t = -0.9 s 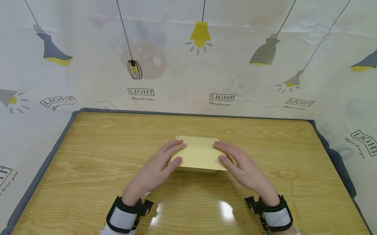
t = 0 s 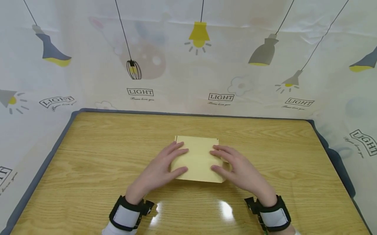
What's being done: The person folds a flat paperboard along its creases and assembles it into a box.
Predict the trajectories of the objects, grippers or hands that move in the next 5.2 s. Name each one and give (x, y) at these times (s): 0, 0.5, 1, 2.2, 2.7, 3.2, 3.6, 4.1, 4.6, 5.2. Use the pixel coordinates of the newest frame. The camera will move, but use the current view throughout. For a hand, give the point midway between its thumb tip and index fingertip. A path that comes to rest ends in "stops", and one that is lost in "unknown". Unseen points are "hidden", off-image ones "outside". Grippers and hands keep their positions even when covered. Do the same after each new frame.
left hand: (189, 157) (188, 160) (188, 161) (188, 161) (185, 157) (186, 155) (186, 156) (184, 159) (184, 164) (182, 164)

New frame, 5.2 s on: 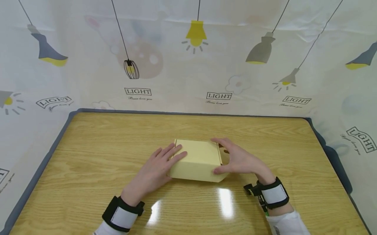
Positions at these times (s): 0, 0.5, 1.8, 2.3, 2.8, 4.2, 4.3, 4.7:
left hand: (180, 163) (178, 161) (177, 155) (176, 155) (170, 152) (175, 145) stops
right hand: (211, 153) (212, 163) (211, 159) (215, 158) (225, 156) (221, 151) stops

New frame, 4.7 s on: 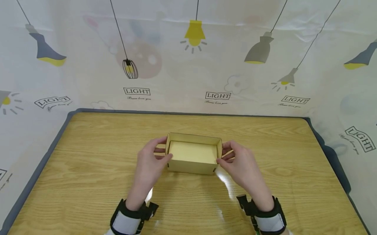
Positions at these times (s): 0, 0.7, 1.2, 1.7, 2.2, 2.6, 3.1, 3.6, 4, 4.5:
left hand: (171, 145) (172, 146) (173, 145) (174, 145) (174, 145) (177, 144) (180, 147) (181, 150) stops
right hand: (218, 153) (218, 150) (219, 151) (219, 151) (219, 152) (218, 146) (211, 149) (210, 152) stops

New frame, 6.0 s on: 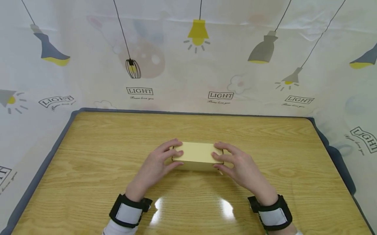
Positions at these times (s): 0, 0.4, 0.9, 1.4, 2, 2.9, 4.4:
yellow cardboard box: (198, 156) (198, 156) (198, 156) (198, 156) (198, 144) (197, 144) hidden
left hand: (183, 159) (183, 158) (185, 152) (184, 150) (184, 143) (185, 141) unknown
right hand: (212, 159) (213, 159) (213, 154) (211, 152) (212, 144) (211, 144) unknown

